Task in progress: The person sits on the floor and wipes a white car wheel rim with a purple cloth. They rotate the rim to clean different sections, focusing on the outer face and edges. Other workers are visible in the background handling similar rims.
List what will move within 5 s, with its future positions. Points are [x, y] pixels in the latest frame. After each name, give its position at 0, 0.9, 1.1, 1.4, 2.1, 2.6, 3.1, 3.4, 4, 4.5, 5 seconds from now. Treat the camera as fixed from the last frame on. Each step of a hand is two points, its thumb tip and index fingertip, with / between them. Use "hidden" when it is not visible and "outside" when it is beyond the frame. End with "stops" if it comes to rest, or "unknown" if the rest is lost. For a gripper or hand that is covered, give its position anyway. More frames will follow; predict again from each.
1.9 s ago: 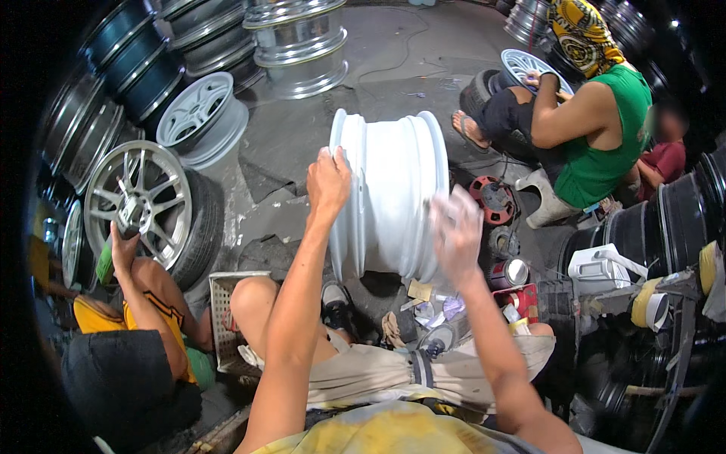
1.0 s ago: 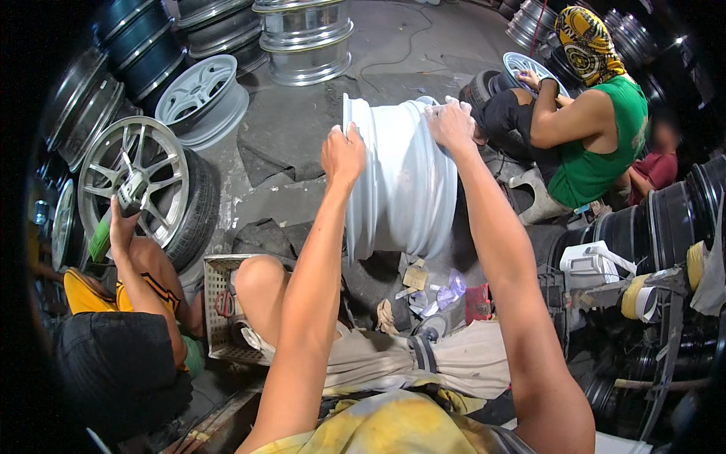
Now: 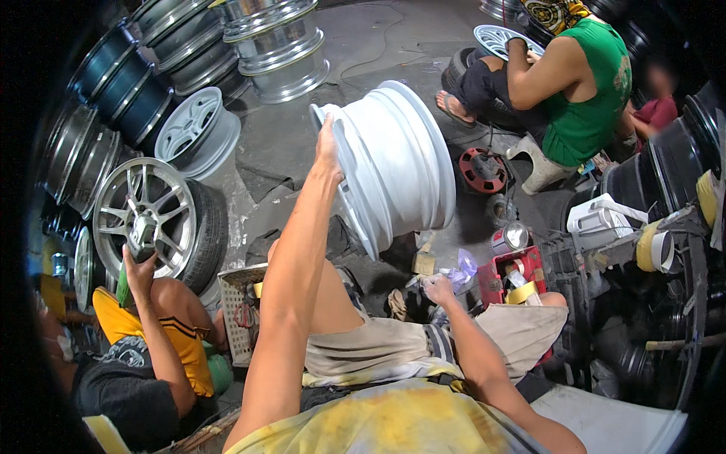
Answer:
white car wheel rim: [386, 166] [381, 148] [382, 152] [382, 152] [382, 152] [382, 152] [382, 152] [382, 152] [382, 152] [363, 146] [370, 154]
left hand: [332, 112]/[355, 114] [382, 137]/[358, 104] [403, 188]/[394, 139] [405, 266]/[383, 257] [384, 239]/[371, 239] [396, 264]/[386, 247] [388, 253]/[380, 241] [393, 253]/[376, 248] [297, 96]/[302, 106] [312, 117]/[326, 123] [342, 150]/[353, 150]
right hand: [422, 280]/[424, 282] [418, 286]/[420, 289] [418, 285]/[419, 285] [412, 283]/[413, 284] [407, 283]/[409, 286] [412, 288]/[415, 289] [410, 287]/[410, 289] [414, 289]/[415, 291] [415, 289]/[417, 290] [394, 202]/[391, 190] [345, 138]/[340, 127]

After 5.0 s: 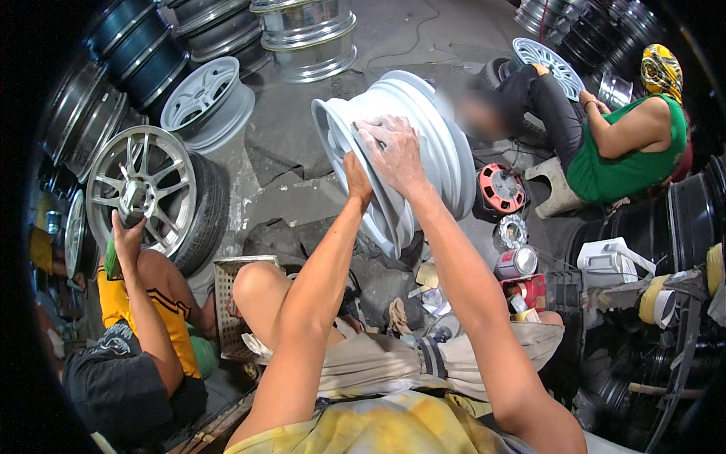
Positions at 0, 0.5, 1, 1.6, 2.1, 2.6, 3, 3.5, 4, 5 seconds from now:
white car wheel rim: [395, 161] [397, 165] [414, 181] [425, 191] [390, 162] [401, 172] [407, 178] [403, 177] [419, 194] [429, 198]
small worn purple sandpaper scrap: hidden hidden hidden hidden hidden hidden hidden hidden [450, 284] [513, 235]
left hand: [359, 147]/[371, 149] [367, 165]/[381, 165] [417, 212]/[409, 206] [424, 225]/[426, 228] [343, 148]/[361, 146] [370, 171]/[372, 170] [329, 111]/[335, 128] [334, 118]/[334, 124] [377, 138]/[374, 142] [422, 157]/[410, 123]
right hand: [369, 140]/[365, 125] [353, 149]/[350, 135] [340, 126]/[351, 127] [350, 127]/[359, 131] [405, 284]/[405, 277] [422, 275]/[421, 278] [457, 274]/[458, 278] [426, 289]/[438, 285] [448, 277]/[455, 281] [522, 249]/[523, 239]

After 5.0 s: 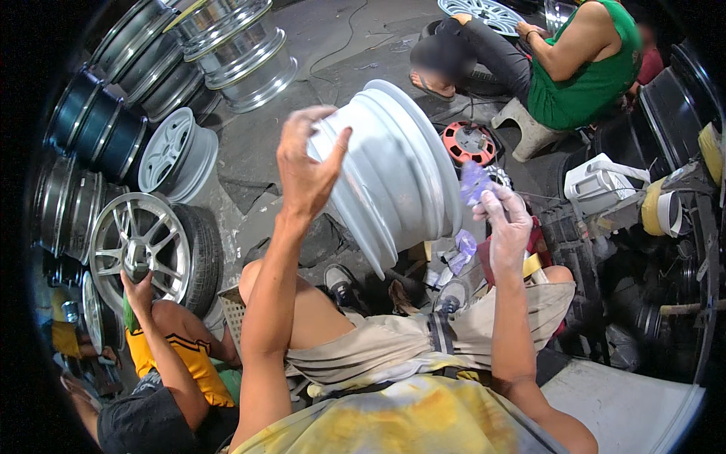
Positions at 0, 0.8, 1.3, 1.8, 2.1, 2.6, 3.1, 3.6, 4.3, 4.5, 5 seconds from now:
purple sandpaper sheet: [463, 250] [463, 250] [463, 250] [463, 250] [463, 250] [463, 250] [462, 241] [464, 235] [450, 222] [442, 206] [447, 195]
left hand: [351, 136]/[331, 110] [451, 193]/[452, 183] [393, 133]/[393, 130] [378, 131]/[377, 126] [380, 129]/[380, 126] [363, 128]/[364, 127] [363, 130]/[365, 130] [381, 130]/[382, 129] [449, 203]/[446, 207] [435, 189]/[428, 192] [434, 176]/[428, 171]
right hand: [488, 195]/[487, 185] [481, 194]/[478, 189] [454, 243]/[465, 240] [445, 259]/[457, 253] [437, 282]/[443, 272] [445, 254]/[457, 248] [447, 254]/[451, 246] [468, 234]/[470, 235] [470, 215]/[471, 206] [459, 208]/[465, 200] [457, 200]/[458, 198]

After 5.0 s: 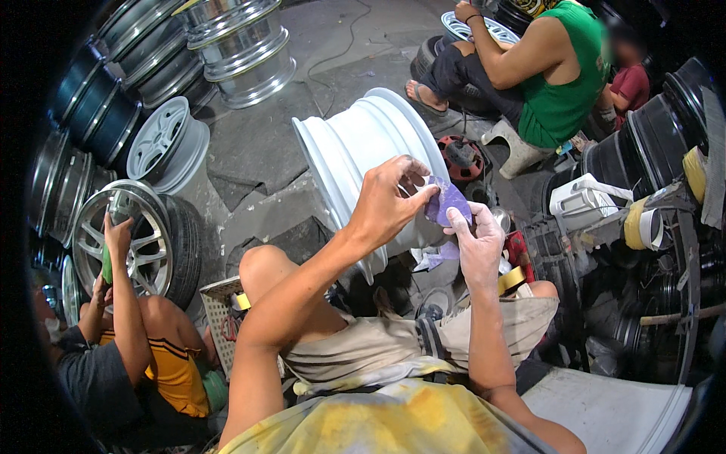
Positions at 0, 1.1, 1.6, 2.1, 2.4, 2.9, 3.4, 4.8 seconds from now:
white car wheel rim: [371, 177] [371, 177] [378, 179] [380, 180] stops
purple sandpaper sheet: [447, 203] [453, 206] [386, 216] [375, 219] [364, 198] [372, 205] [365, 198] [357, 184]
left hand: [434, 185]/[428, 180] [438, 196]/[438, 197] [301, 109]/[292, 114] [311, 126]/[317, 136] [311, 128]/[319, 138] [314, 129]/[318, 138] [315, 131]/[317, 138] [318, 132]/[320, 140]
right hand: [453, 210]/[453, 207] [444, 204]/[448, 195] [387, 220]/[385, 203] [373, 221]/[369, 205] [367, 203]/[364, 190] [371, 204]/[367, 192] [366, 193]/[361, 180] [365, 195]/[357, 176]

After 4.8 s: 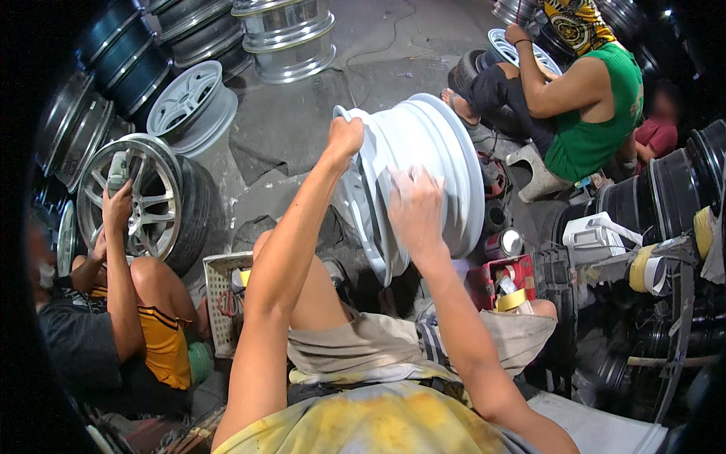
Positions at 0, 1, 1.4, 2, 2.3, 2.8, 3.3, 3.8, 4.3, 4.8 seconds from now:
purple sandpaper sheet: [399, 184] [407, 209] [400, 218] [398, 219] [395, 203] [393, 200] [390, 213] [394, 203] [397, 183] [395, 199]
right hand: [399, 196]/[395, 175] [406, 219]/[400, 199] [403, 230]/[400, 207] [404, 227]/[400, 203] [401, 217]/[397, 193] [398, 207]/[397, 186] [388, 213]/[388, 194] [396, 203]/[393, 184] [400, 196]/[396, 178] [397, 209]/[395, 192]

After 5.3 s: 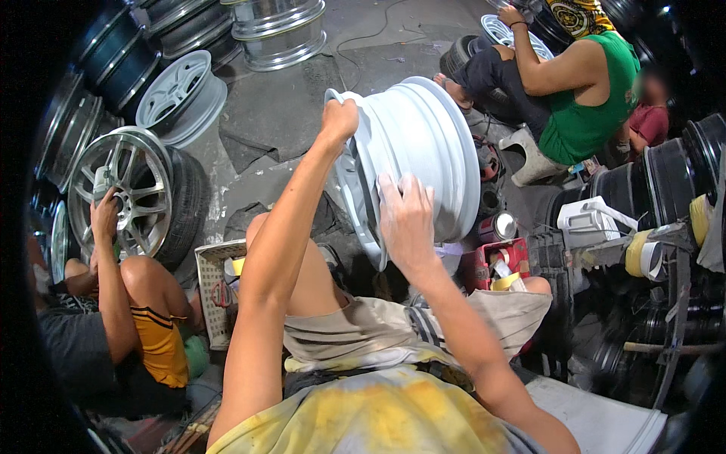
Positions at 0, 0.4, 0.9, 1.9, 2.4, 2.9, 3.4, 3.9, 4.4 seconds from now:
purple sandpaper sheet: [386, 191] [386, 178] [391, 185] [394, 166] [400, 205] [392, 184] [401, 213] [399, 166] [430, 260]
left hand: [350, 102]/[347, 111] [351, 101]/[349, 110] [352, 100]/[349, 110] [351, 103]/[352, 113] [345, 99]/[348, 110] [348, 100]/[349, 111] [348, 102]/[348, 110] [345, 97]/[335, 105] [357, 92]/[351, 83]
right hand: [388, 191]/[386, 171] [385, 189]/[387, 165] [393, 198]/[394, 172] [399, 184]/[393, 161] [402, 210]/[396, 188] [397, 197]/[393, 173] [400, 214]/[398, 197] [394, 164]/[392, 157] [413, 263]/[411, 255]

